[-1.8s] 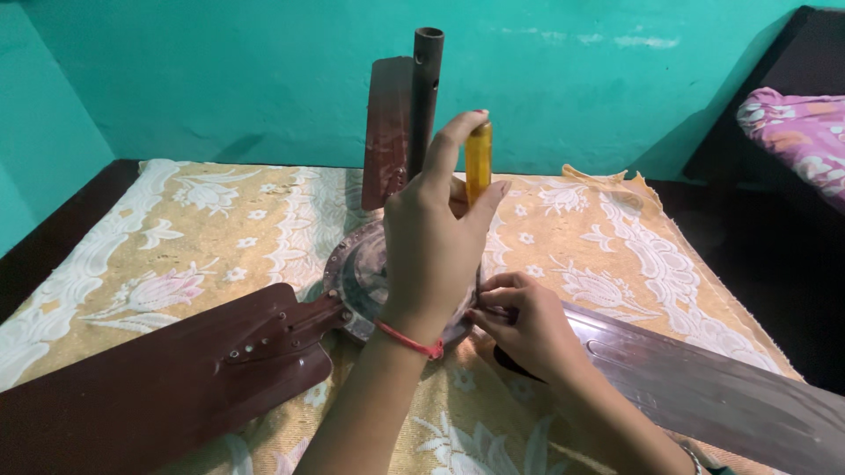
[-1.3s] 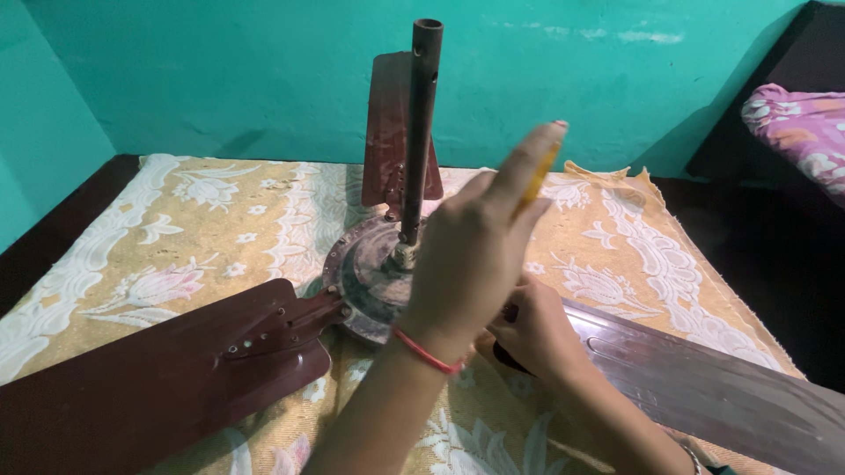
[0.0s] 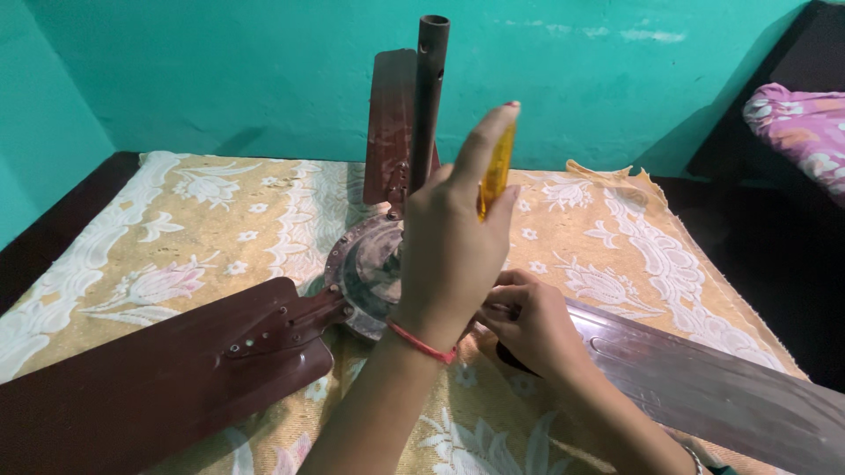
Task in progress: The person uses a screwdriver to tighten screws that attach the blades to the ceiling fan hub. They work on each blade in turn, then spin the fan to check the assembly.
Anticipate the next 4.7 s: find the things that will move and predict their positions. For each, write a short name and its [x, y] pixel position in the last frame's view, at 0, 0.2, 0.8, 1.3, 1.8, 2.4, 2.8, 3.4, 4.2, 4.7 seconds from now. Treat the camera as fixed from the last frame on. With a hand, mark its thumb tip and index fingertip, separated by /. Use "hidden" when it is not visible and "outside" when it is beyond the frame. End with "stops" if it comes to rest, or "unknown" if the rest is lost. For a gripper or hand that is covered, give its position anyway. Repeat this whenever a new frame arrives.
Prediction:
yellow-handled screwdriver: [490, 195] [505, 196] [496, 197] [496, 195] [489, 193] [474, 179] [383, 159] [396, 192] [367, 360] [364, 359]
left hand: [523, 185]/[510, 102] [530, 196]/[528, 112] [526, 191]/[518, 105] [524, 192]/[513, 107] [528, 189]/[509, 105] [493, 169]/[485, 83] [394, 149]/[374, 75] [424, 203]/[404, 199] [461, 341]/[461, 340] [467, 322]/[453, 328]
right hand: [477, 313]/[478, 299] [479, 318]/[477, 300] [475, 313]/[477, 299] [476, 313]/[478, 298] [473, 313]/[479, 298] [483, 313]/[483, 295] [493, 307]/[489, 290] [544, 316]/[537, 310] [535, 302]/[526, 295] [542, 308]/[537, 302]

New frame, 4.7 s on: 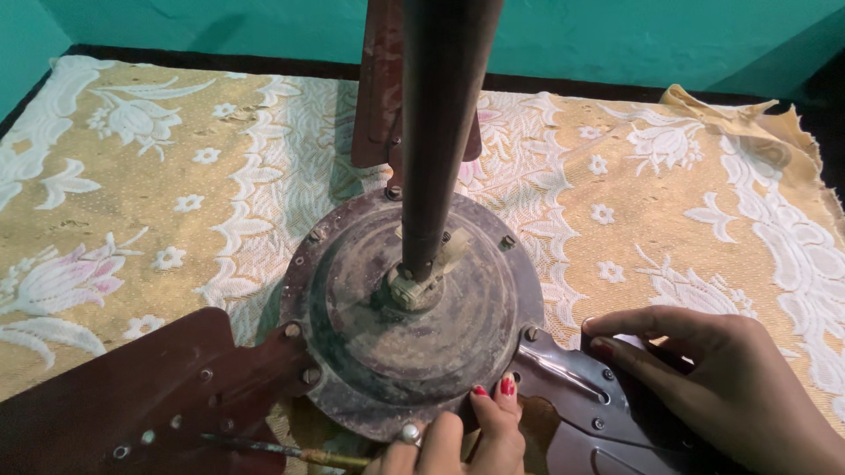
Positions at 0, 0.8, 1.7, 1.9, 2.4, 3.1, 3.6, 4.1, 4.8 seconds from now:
yellow-handled screwdriver: [337, 460] [336, 463] [338, 460] [339, 457] [339, 459] [449, 455] hidden [502, 314] [575, 369]
left hand: [497, 396]/[476, 409] [503, 398]/[474, 415] [489, 404]/[472, 419] [486, 405]/[472, 420] [477, 405]/[471, 419] [492, 411]/[462, 389] unknown
right hand: [609, 355]/[599, 339] [610, 356]/[600, 340] [563, 387]/[535, 359] [559, 386]/[533, 364] [552, 426]/[517, 379] [535, 413]/[507, 394] [519, 402]/[510, 347] [512, 388]/[511, 351] [513, 389]/[513, 358]

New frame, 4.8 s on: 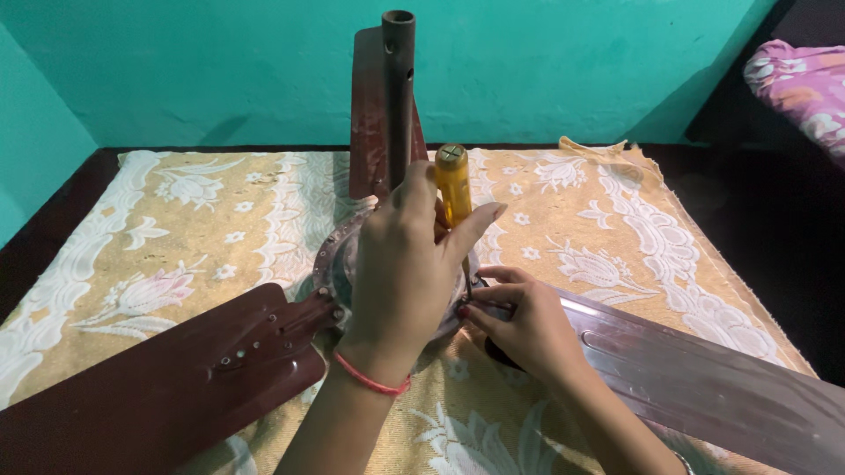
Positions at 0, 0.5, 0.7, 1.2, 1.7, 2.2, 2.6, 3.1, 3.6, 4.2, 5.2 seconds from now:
yellow-handled screwdriver: [458, 214] [464, 215] [466, 214] [479, 202] [481, 200] [482, 190] [476, 189] [484, 183] [502, 184] [497, 189] [492, 184]
left hand: [498, 207]/[449, 172] [503, 212]/[458, 177] [503, 211]/[461, 179] [503, 218]/[480, 130] [516, 204]/[488, 122] [518, 184]/[513, 97] [519, 167]/[510, 93] [510, 184]/[503, 116] [540, 167]/[543, 80] [529, 179]/[529, 103] [527, 160]/[515, 89]
right hand: [466, 313]/[465, 296] [468, 313]/[464, 297] [469, 313]/[464, 297] [471, 312]/[462, 293] [473, 314]/[469, 298] [463, 305]/[465, 291] [462, 308]/[469, 296] [463, 306]/[467, 295] [463, 307]/[468, 295] [462, 309]/[461, 292] [521, 399]/[513, 278]

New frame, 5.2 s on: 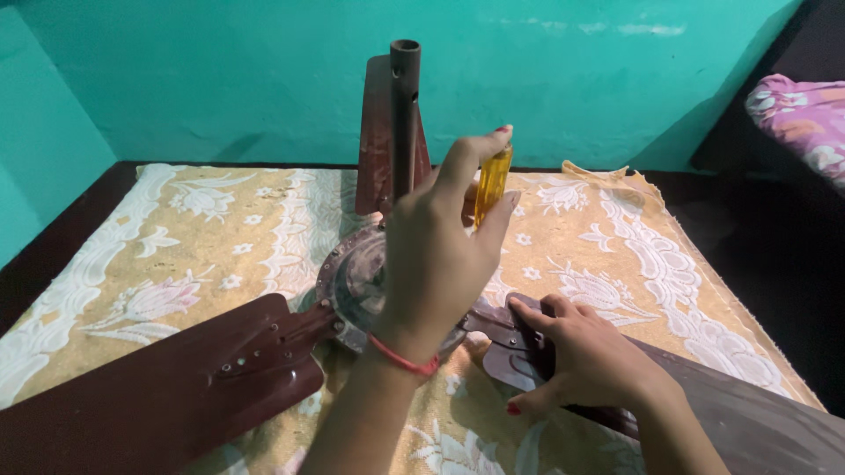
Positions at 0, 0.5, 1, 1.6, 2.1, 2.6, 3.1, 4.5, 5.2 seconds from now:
yellow-handled screwdriver: [486, 208] [488, 209] [483, 212] [497, 223] [487, 219] [487, 217] [479, 214] [500, 220] [486, 213]
left hand: [519, 187]/[507, 124] [517, 190]/[515, 126] [504, 191]/[500, 130] [535, 205]/[509, 140] [513, 210]/[502, 146] [514, 205]/[507, 126] [507, 206]/[488, 144] [538, 208]/[542, 120] [515, 207]/[506, 132]

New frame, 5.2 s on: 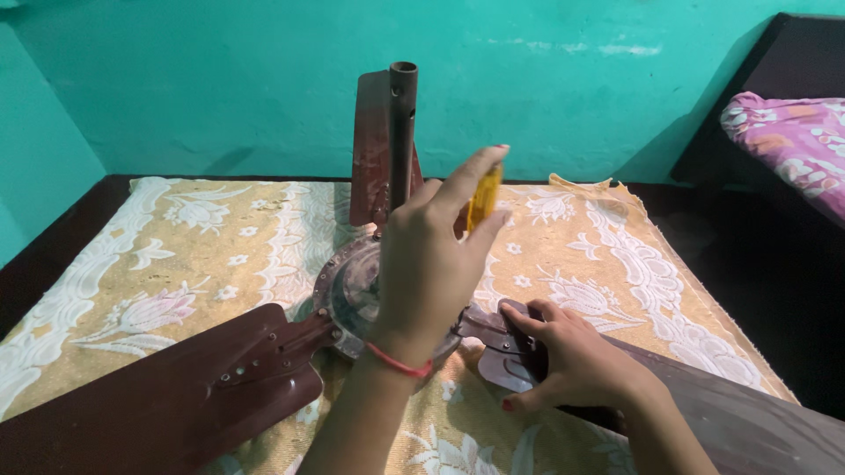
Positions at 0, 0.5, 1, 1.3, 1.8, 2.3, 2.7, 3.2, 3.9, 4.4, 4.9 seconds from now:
yellow-handled screwdriver: [478, 222] [482, 224] [492, 233] [469, 229] [472, 221] [472, 223] [468, 225] [471, 225] [482, 218] [473, 225] [466, 223]
left hand: [504, 217]/[495, 146] [515, 221]/[487, 136] [532, 233]/[534, 152] [509, 216]/[495, 150] [500, 203]/[468, 155] [493, 219]/[481, 163] [488, 222]/[473, 158] [494, 220]/[485, 155] [508, 211]/[513, 155] [503, 206]/[493, 145] [487, 207]/[473, 138]

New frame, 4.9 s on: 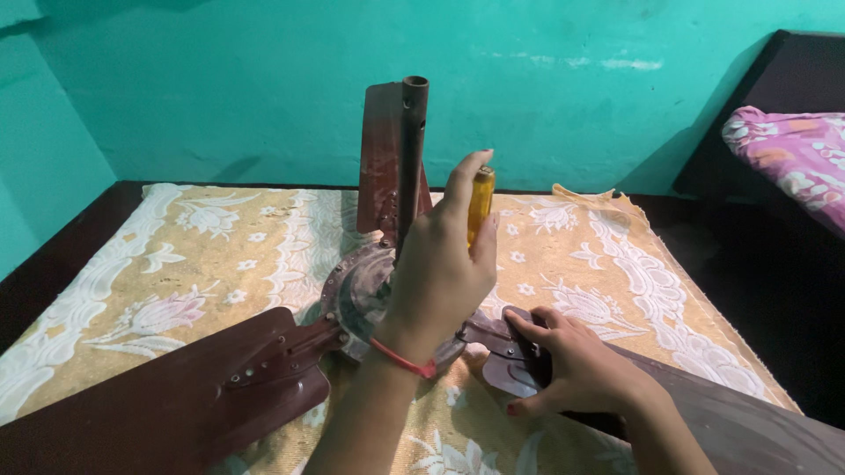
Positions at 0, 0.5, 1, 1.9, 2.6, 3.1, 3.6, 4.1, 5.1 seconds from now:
yellow-handled screwdriver: [477, 230] [503, 240] [491, 222] [466, 237] [486, 238] [493, 231] [491, 237] [495, 234] [483, 234]
left hand: [498, 215]/[485, 148] [525, 247]/[545, 170] [508, 218]/[510, 150] [495, 205]/[484, 165] [511, 210]/[505, 161] [526, 218]/[513, 154] [520, 235]/[519, 166] [522, 225]/[514, 159] [511, 219]/[502, 156]

